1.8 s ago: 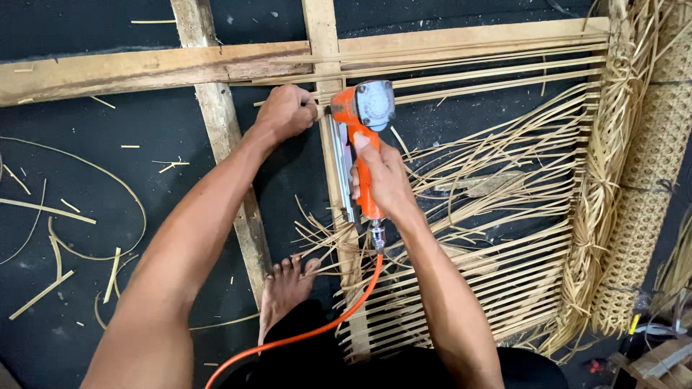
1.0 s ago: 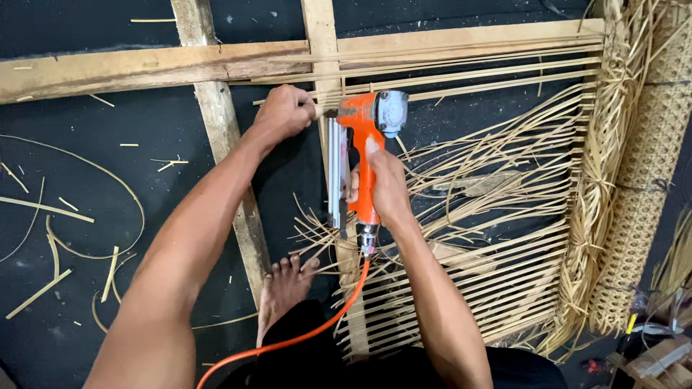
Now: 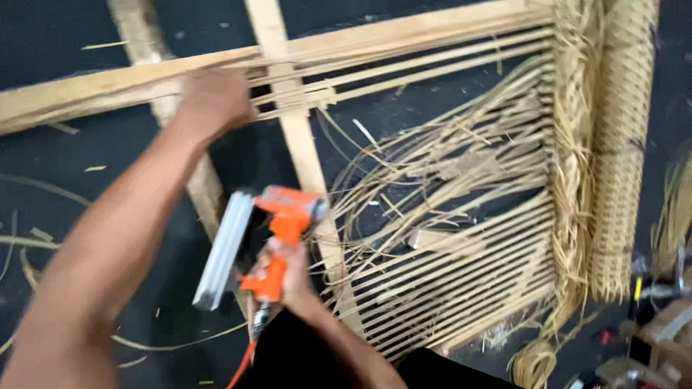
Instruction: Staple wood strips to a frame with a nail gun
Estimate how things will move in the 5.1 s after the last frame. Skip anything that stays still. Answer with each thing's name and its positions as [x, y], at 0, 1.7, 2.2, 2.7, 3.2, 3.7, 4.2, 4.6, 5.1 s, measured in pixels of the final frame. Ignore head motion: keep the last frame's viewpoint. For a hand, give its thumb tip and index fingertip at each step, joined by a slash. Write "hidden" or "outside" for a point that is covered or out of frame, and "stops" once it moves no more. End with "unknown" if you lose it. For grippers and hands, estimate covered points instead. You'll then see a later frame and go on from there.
orange pneumatic nail gun: [283, 232] [277, 249] stops
small wooden spacer jig: [314, 96] [314, 96] [314, 96] [314, 96] [314, 96] [311, 100] [321, 109] [316, 114] [310, 117]
thin rattan strips: hidden [466, 105] [453, 100] [434, 112] [431, 91] [426, 91] [420, 92] stops
left hand: [237, 106]/[231, 101] [303, 1]/outside [316, 29]/[316, 10] [357, 144]/[361, 147] [290, 131]/[291, 139] [286, 135]/[286, 142] stops
right hand: [272, 247]/[277, 255] [529, 74]/[535, 69] [395, 128]/[387, 119] [283, 174]/[283, 166] [353, 147]/[349, 143] [319, 98]/[347, 95] [324, 106]/[333, 98] [316, 110]/[327, 104] [303, 115]/[327, 91]

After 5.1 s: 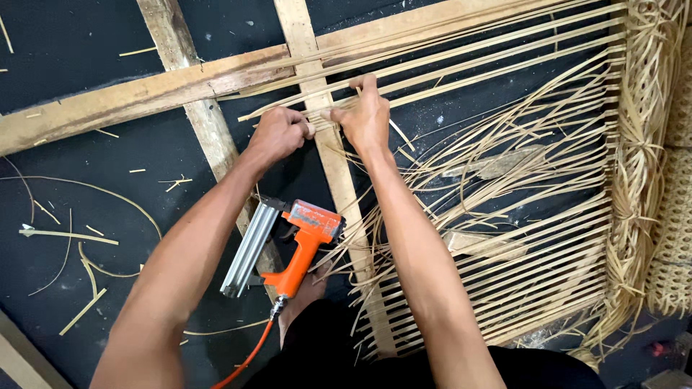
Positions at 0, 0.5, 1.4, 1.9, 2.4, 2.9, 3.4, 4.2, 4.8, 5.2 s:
orange pneumatic nail gun: [305, 244] [305, 244] [305, 243] [393, 245] [364, 153] [356, 150] [347, 154] [360, 157] [361, 179] [302, 251]
left hand: [308, 134]/[311, 138] [308, 131]/[312, 135] [305, 129]/[307, 134] [307, 128]/[310, 131] [309, 128]/[313, 129] [310, 129]/[311, 132] [309, 128]/[312, 133] [309, 128]/[312, 132] [310, 126]/[312, 130] [283, 144]/[287, 147]
right hand: [329, 113]/[354, 87] [329, 115]/[355, 84] [284, 264]/[302, 254] [364, 265]/[360, 261] [370, 163]/[353, 194] [357, 154]/[342, 182] [340, 159]/[332, 173] [364, 166]/[345, 196] [338, 196]/[343, 191] [288, 278]/[287, 283]

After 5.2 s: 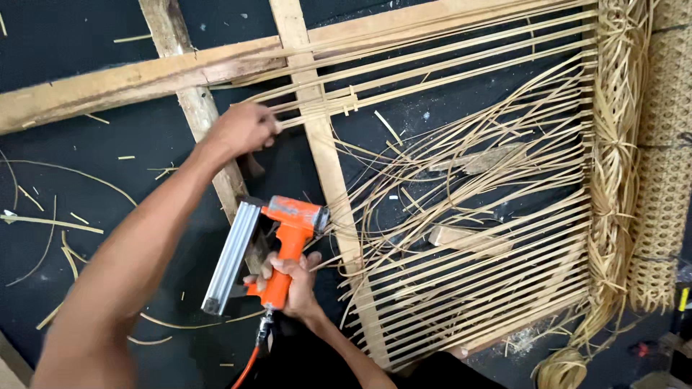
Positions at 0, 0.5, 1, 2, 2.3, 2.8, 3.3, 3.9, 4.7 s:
orange pneumatic nail gun: [290, 240] [295, 239] [358, 144] [335, 148] [328, 201] [284, 237] [293, 235] stops
thin rattan strips: hidden hidden hidden hidden hidden hidden [503, 112] [486, 119] [493, 99]
left hand: [273, 130]/[277, 135] [282, 120]/[282, 123] [276, 119]/[272, 125] [273, 119]/[270, 125] [236, 104]/[232, 123] [332, 40]/[314, 7] [280, 9]/[261, 27] outside outside
right hand: [275, 261]/[274, 267] [281, 261]/[285, 257] [349, 148]/[343, 174] [315, 148]/[319, 159] [299, 216]/[305, 222] [289, 283]/[287, 270] [601, 74]/[602, 67] [586, 60]/[590, 54] [524, 83]/[520, 76]

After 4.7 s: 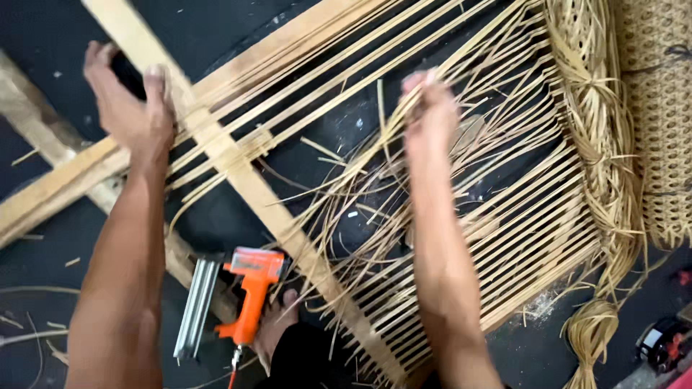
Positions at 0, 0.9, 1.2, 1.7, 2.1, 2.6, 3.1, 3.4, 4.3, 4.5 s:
orange pneumatic nail gun: [251, 292] [251, 292] [251, 292] [251, 292] [251, 292] [251, 292] [251, 292] [251, 292] [242, 346] [272, 353]
small wooden spacer jig: [250, 147] [250, 147] [250, 147] [289, 218] [253, 167] [253, 169] [253, 166] [249, 171] [247, 181] [247, 181]
thin rattan strips: [405, 108] [360, 145] [347, 127] [336, 126] [349, 119] [342, 123] [343, 121] [343, 123] [334, 132] [334, 132]
left hand: [150, 76]/[112, 49] [260, 214]/[269, 213] [220, 186]/[228, 195] [217, 196]/[228, 203] [226, 199]/[236, 205] [227, 203]/[236, 208] [227, 201]/[236, 206] [225, 202]/[234, 207] [214, 209]/[229, 214] [214, 207]/[228, 213]
right hand: [431, 84]/[429, 73] [243, 265]/[241, 248] [274, 169]/[289, 154] [287, 214]/[302, 200] [251, 174]/[260, 149] [241, 178]/[262, 156] [239, 180]/[259, 150] [238, 184]/[257, 143] [229, 382]/[238, 362] [249, 376]/[260, 356]

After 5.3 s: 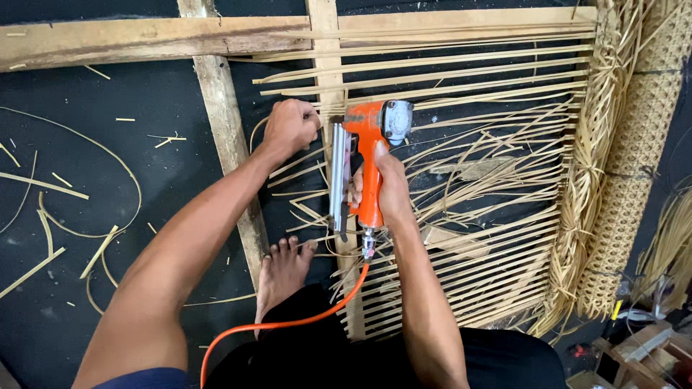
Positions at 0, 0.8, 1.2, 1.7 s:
right hand: [375, 148]/[357, 178] [356, 134]/[343, 166] [368, 151]/[351, 180] [364, 149]/[346, 186]

